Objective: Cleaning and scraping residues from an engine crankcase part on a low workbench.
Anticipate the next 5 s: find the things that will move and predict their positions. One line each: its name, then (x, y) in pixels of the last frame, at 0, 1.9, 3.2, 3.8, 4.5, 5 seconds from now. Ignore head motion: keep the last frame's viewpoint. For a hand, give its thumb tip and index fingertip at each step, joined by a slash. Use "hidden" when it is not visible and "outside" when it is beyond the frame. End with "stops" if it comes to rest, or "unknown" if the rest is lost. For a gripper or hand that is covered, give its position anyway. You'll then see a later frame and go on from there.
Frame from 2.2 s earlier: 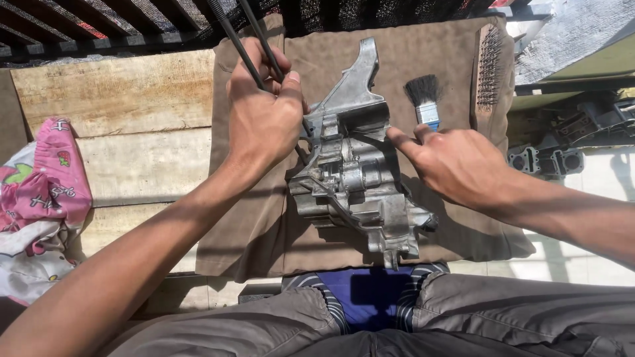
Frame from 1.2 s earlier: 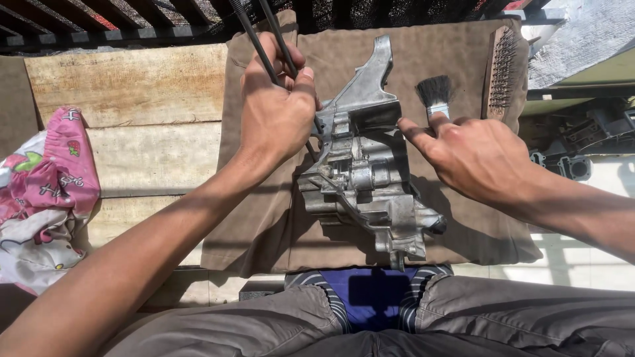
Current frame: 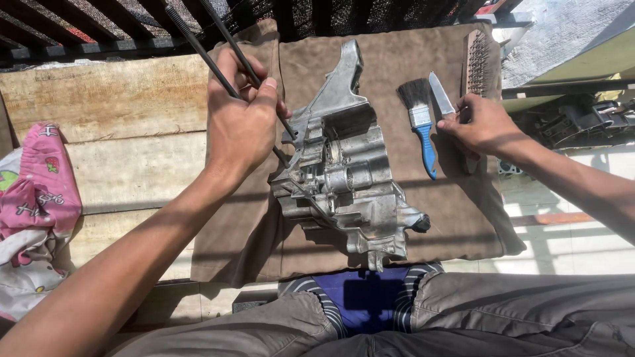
blue-handled paintbrush: (421, 122) (421, 122) (420, 124) (453, 42) (374, 147) (388, 141)
knife with reddish-brown handle: (449, 112) outside (443, 82) stops
right hand: (442, 125)/(459, 116) outside (431, 128)/(455, 127) (483, 76)/(481, 42) (404, 153)/(398, 148) (410, 126)/(407, 118)

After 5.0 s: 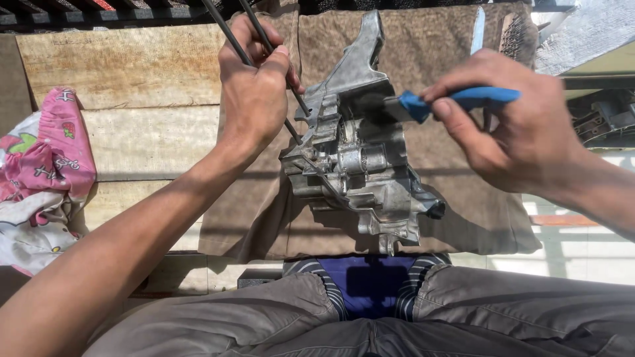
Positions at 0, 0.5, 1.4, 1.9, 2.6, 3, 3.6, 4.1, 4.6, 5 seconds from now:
blue-handled paintbrush: (417, 106) (395, 113) (412, 115) (418, 118) (408, 116) (411, 100) (418, 119) (436, 95) (432, 91) (414, 94)
left hand: (279, 52)/(280, 38) (287, 50)/(286, 37) (293, 59)/(293, 43) (299, 64)/(295, 46) (292, 60)/(293, 44) (305, 64)/(301, 51) (304, 67)/(299, 54) (305, 71)/(302, 53) (308, 71)/(307, 53) (315, 76)/(315, 57)
right hand: (435, 102)/(432, 93) (402, 123)/(391, 116) (402, 120)/(398, 120) (406, 109)/(407, 114) (395, 133)/(388, 125) (395, 124)/(388, 118) (396, 128)/(398, 125) (409, 122)/(418, 116) (405, 121)/(411, 111) (407, 122)/(418, 121)

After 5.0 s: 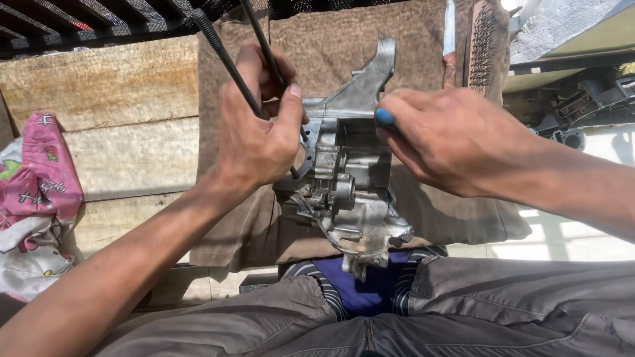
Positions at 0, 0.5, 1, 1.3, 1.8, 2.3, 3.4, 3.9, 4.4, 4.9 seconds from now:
blue-handled paintbrush: (384, 118) (388, 125) (383, 129) (382, 136) (387, 127) (392, 127) (368, 151) (395, 127) (397, 108) (404, 104)
left hand: (292, 91)/(290, 72) (300, 92)/(299, 79) (288, 88)/(286, 73) (283, 87)/(281, 66) (283, 83)/(279, 64) (278, 80)/(274, 62) (267, 77)/(265, 61) (271, 78)/(267, 62) (272, 77)/(268, 59) (277, 77)/(273, 59)
right hand: (392, 128)/(403, 126) (383, 136)/(390, 131) (369, 138)/(373, 132) (376, 135)/(388, 134) (387, 136)/(393, 135) (377, 133)/(383, 126) (378, 156)/(373, 154) (397, 118)/(400, 110) (392, 122)/(403, 115) (395, 115)/(394, 108)

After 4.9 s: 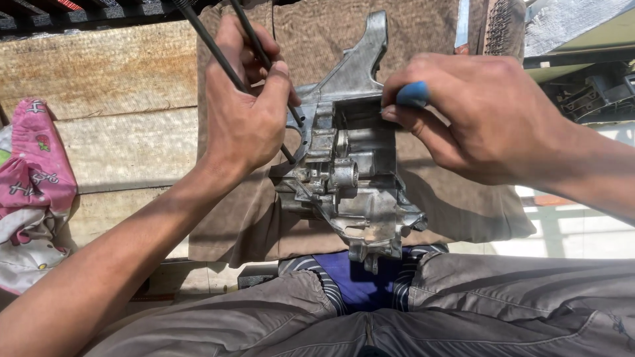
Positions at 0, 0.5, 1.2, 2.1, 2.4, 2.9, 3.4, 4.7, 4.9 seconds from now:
blue-handled paintbrush: (409, 97) (371, 122) (372, 135) (380, 112) (391, 119) (406, 141) (396, 156) (382, 156) (409, 137)
left hand: (279, 67)/(275, 48) (277, 68)/(272, 48) (282, 71)/(275, 50) (282, 75)/(279, 57) (279, 75)/(274, 56) (272, 69)/(268, 50) (266, 68)/(261, 50) stops
right hand: (399, 108)/(398, 101) (386, 129)/(378, 124) (380, 140)/(379, 132) (382, 123)/(376, 109) (387, 127)/(399, 130) (410, 151)/(406, 141) (403, 158)/(395, 151) (396, 164)/(388, 156) (414, 154)/(413, 143)

